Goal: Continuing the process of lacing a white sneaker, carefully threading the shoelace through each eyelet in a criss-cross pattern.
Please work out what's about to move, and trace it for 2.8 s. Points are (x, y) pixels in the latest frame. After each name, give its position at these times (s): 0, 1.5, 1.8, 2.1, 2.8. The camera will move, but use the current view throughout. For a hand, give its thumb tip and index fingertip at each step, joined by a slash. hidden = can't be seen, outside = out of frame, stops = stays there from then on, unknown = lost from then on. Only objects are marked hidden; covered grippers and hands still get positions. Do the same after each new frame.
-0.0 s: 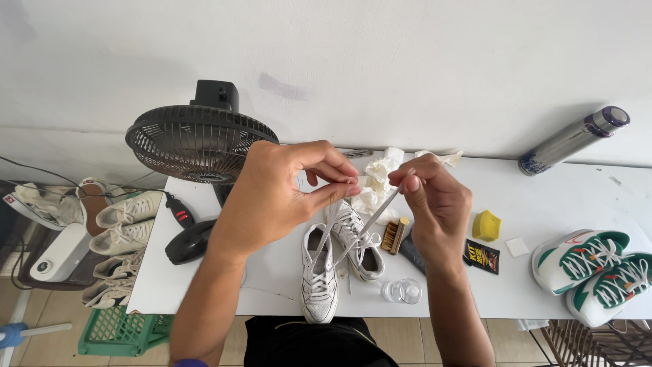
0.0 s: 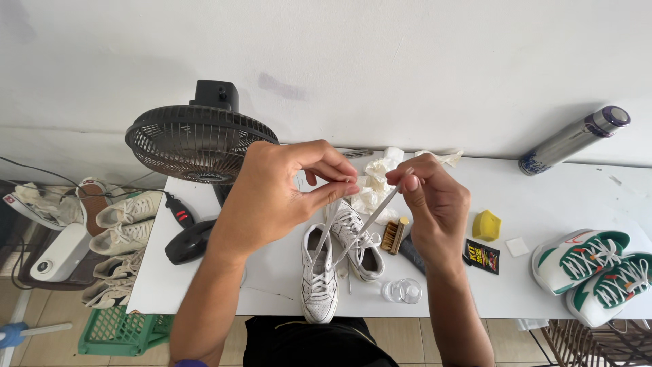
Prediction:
white shoelace: (351, 245) (321, 273) stops
left hand: (363, 193)/(351, 182) (330, 264)/(318, 262) stops
right hand: (408, 176)/(394, 182) (326, 272)/(326, 272) stops

